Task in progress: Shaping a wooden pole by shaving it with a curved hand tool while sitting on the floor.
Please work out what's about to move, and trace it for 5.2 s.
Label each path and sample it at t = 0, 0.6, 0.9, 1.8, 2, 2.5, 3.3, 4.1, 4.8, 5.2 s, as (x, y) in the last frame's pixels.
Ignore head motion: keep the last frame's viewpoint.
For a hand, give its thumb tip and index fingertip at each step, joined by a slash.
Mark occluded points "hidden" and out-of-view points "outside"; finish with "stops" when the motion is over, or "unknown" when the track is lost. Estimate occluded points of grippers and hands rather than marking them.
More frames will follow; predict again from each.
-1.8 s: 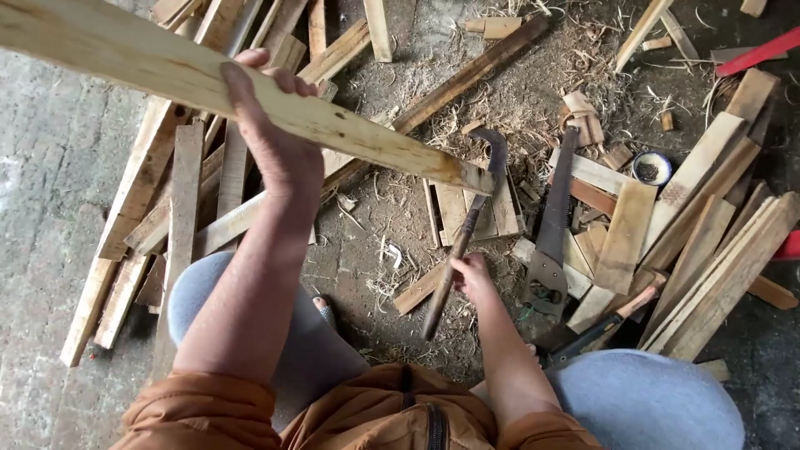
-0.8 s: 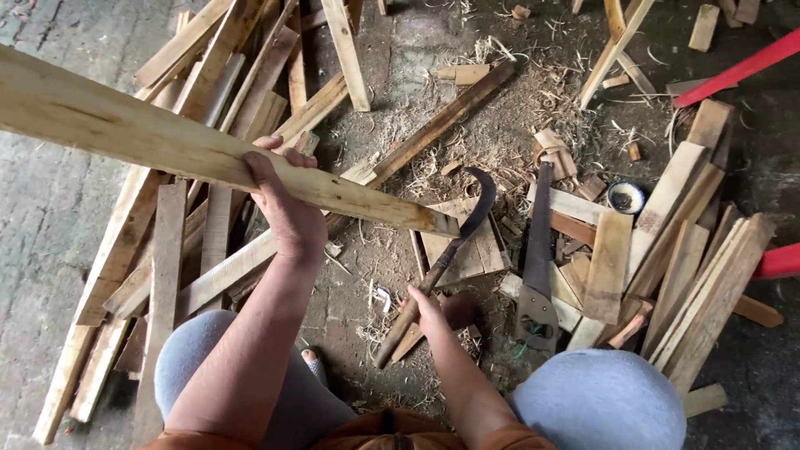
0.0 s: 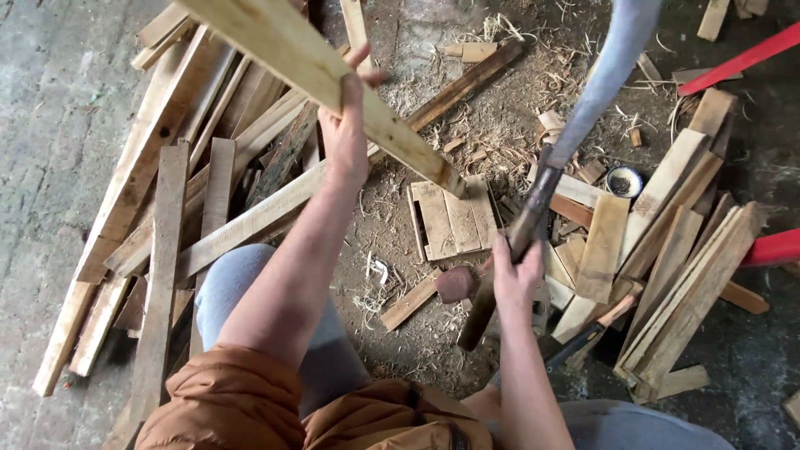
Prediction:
long pale wooden plank: (328, 81) (286, 71) (277, 74) (277, 78) (279, 78) (284, 83) (289, 85) (294, 83) (293, 86) (288, 86)
long-handled curved billhook: (544, 185) (491, 227) (446, 237) (451, 238) (444, 238) (445, 237) (439, 240) (436, 238) (432, 240) (458, 243)
left hand: (353, 82)/(365, 46) (242, 43)/(247, 6) (262, 55)/(248, 6) (243, 56)/outside (239, 57)/(236, 1) (239, 62)/(247, 5) (229, 64)/(262, 17) (233, 54)/(272, 11) (232, 55)/(264, 20) (245, 44)/(249, 20)
right hand: (495, 237)/(510, 230) (469, 259)/(483, 257) (443, 268)/(462, 238) (445, 266)/(466, 239) (441, 265)/(462, 237) (439, 265)/(460, 234) (438, 271)/(457, 236) (433, 272)/(453, 233) (428, 265)/(449, 233) (444, 269)/(460, 263)

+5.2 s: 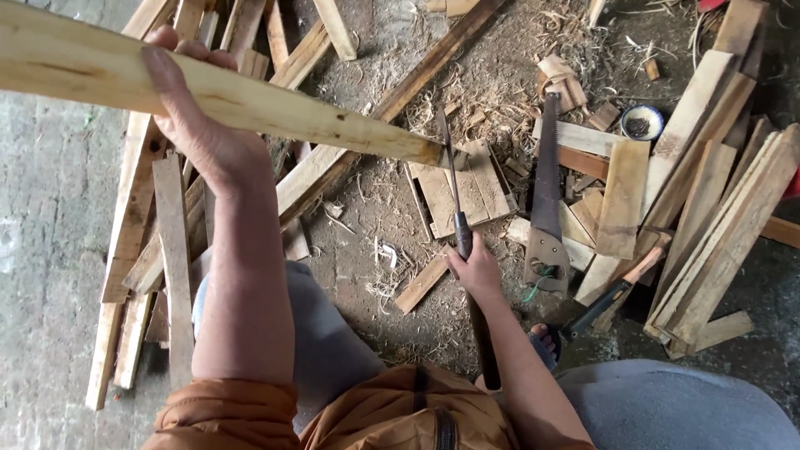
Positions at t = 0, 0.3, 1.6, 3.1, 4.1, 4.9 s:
long pale wooden plank: (225, 98) (229, 109) (220, 105) (220, 114) (224, 108) (239, 109)
long-handled curved billhook: (460, 221) (450, 214) (450, 210) (452, 221) (457, 221) (436, 221)
left hand: (161, 64)/(167, 37) (140, 68)/(153, 46) (182, 70)/(190, 56) (191, 79)/(205, 67) (170, 63)/(177, 54) (157, 57)/(177, 42)
right hand: (449, 251)/(466, 242) (445, 245)/(461, 221) (445, 244)/(458, 221) (443, 254)/(451, 251) (451, 251)/(464, 250) (441, 249)/(451, 241)

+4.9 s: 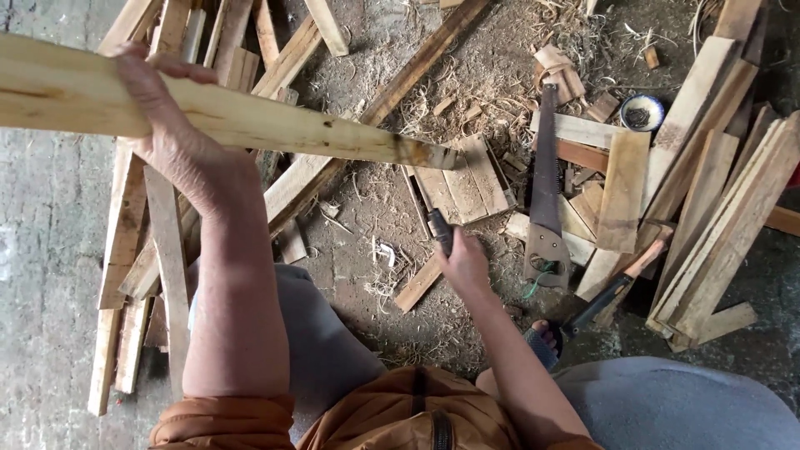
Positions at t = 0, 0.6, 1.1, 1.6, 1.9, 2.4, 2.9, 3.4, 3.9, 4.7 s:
long pale wooden plank: (225, 116) (215, 120) (217, 120) (212, 123) (211, 123) (218, 122) (209, 123) (204, 126) (207, 125) (199, 127)
long-handled curved billhook: (436, 219) (424, 217) (438, 219) (423, 219) (449, 222) (449, 224) (453, 217) (455, 217) (437, 218) (453, 213)
left hand: (134, 67)/(157, 50) (88, 67)/(89, 47) (101, 75)/(106, 64) (79, 77)/(90, 65) (90, 89)/(107, 73) (94, 79)/(107, 65) (83, 76)/(88, 65) (75, 85)/(86, 71) (86, 82)/(90, 65) (100, 89)/(105, 74)
right hand: (442, 247)/(452, 239) (424, 250)/(434, 247) (439, 251)/(447, 245) (423, 249)/(433, 244) (446, 256)/(456, 249) (444, 251)/(457, 251) (453, 245)/(463, 239) (455, 244)/(465, 238) (443, 238)/(449, 230) (452, 243)/(462, 235)

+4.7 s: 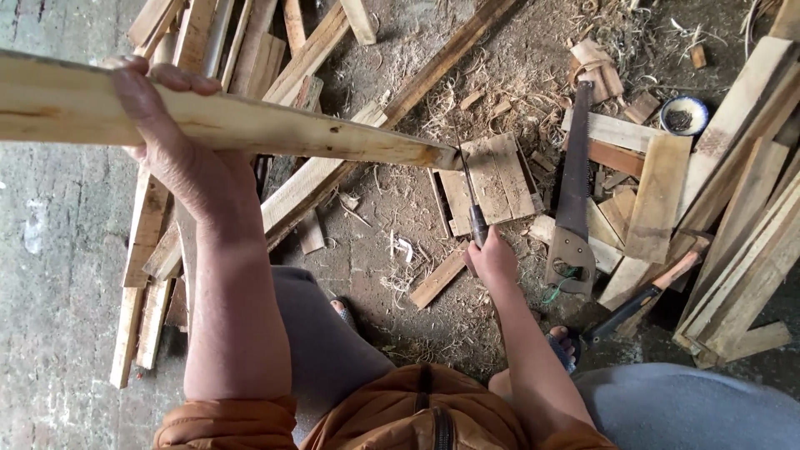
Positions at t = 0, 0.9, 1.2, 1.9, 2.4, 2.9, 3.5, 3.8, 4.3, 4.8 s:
long pale wooden plank: (228, 122) (220, 128) (211, 125) (245, 122) (256, 123) (251, 127) (252, 120) (249, 114) (260, 113) (262, 118)
long-handled curved billhook: (476, 214) (472, 219) (473, 219) (467, 228) (452, 232) (472, 230) (462, 226) (464, 226) (443, 228) (448, 230)
left hand: (132, 82)/(137, 67) (71, 129)/(112, 59) (77, 159)/(59, 116) (87, 147)/(170, 83) (80, 149)/(163, 87) (83, 157)/(162, 96) (96, 114)/(84, 64) (128, 90)/(93, 30) (136, 97)/(98, 41) (109, 100)/(82, 36)
right hand: (473, 244)/(484, 237) (468, 252)/(478, 247) (460, 243)/(459, 242) (468, 260)/(476, 261) (455, 264)/(465, 263) (471, 258)/(481, 260) (460, 260)/(470, 257) (463, 258)/(473, 254) (442, 261)/(452, 259) (446, 261)/(456, 256)

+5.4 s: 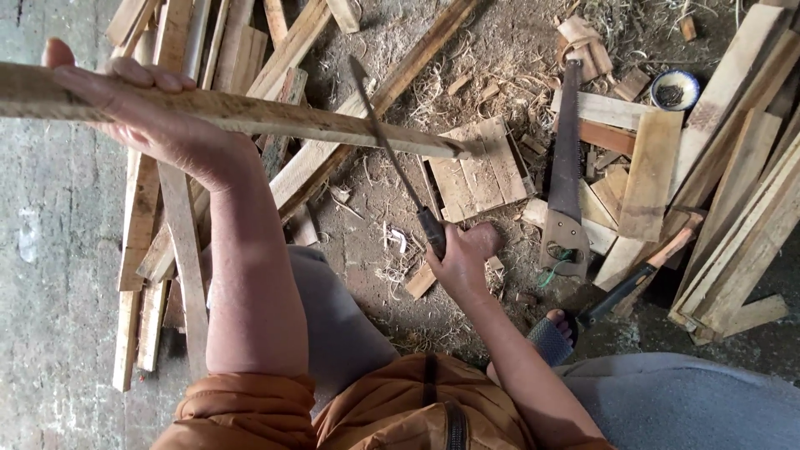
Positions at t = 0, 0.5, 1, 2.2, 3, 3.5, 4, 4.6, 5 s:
long pale wooden plank: (228, 111) (228, 111) (228, 115) (219, 115) (210, 109) (211, 111) (210, 111) (205, 114) (211, 118)
long-handled curved billhook: (425, 216) (431, 216) (433, 217) (451, 211) (416, 216) (428, 213) (426, 217) (450, 206) (448, 206)
left hand: (80, 99)/(50, 41) (75, 99)/(47, 44) (81, 96)/(52, 47) (20, 125)/outside (64, 101)/(82, 32) (60, 103)/(99, 53) (45, 110)/(94, 54) (35, 116)/(88, 57) (39, 116)/(87, 64)
right hand: (431, 245)/(440, 238) (435, 243)/(444, 241) (440, 244)/(447, 236) (450, 240)/(457, 235) (428, 237)/(437, 224) (441, 236)/(448, 224) (434, 240)/(443, 222) (452, 239)/(465, 226) (451, 240)/(464, 226)

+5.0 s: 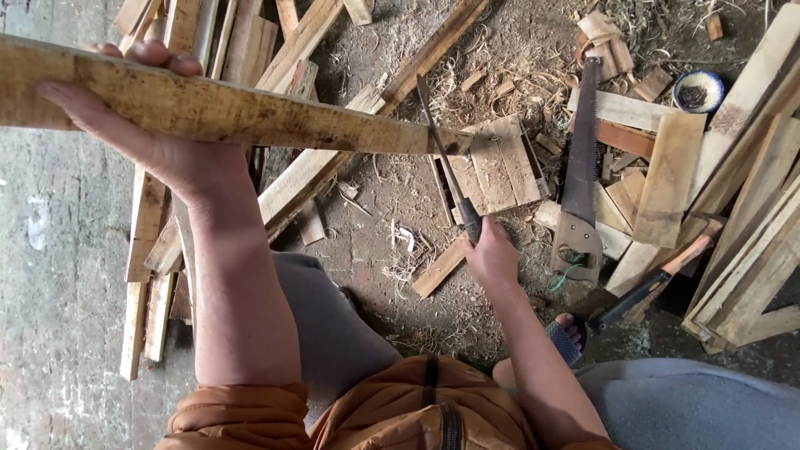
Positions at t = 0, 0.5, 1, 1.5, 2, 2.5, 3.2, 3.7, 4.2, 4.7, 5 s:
long pale wooden plank: (232, 114) (232, 115) (236, 114) (242, 116) (243, 117) (248, 123) (248, 128) (244, 129) (240, 128) (233, 131) (229, 132)
long-handled curved billhook: (466, 207) (473, 207) (477, 206) (456, 209) (481, 207) (452, 213) (502, 202) (496, 204) (500, 203) (487, 206) (477, 204)
left hand: (61, 109)/(110, 57) (66, 114)/(112, 62) (78, 114)/(121, 58) (58, 110)/(103, 50) (63, 117)/(110, 59) (42, 127)/(83, 61) (63, 135)/(113, 74) (66, 135)/(128, 78) (71, 127)/(123, 72) (74, 131)/(124, 77) (78, 131)/(134, 84)
right hand: (467, 243)/(482, 229) (472, 238)/(488, 226) (476, 238)/(489, 228) (459, 233)/(471, 226) (474, 238)/(480, 233) (458, 230)/(468, 218) (479, 224)/(484, 219) (482, 234)/(481, 228) (486, 226)/(484, 223) (476, 233)/(475, 228) (468, 236)/(464, 230)

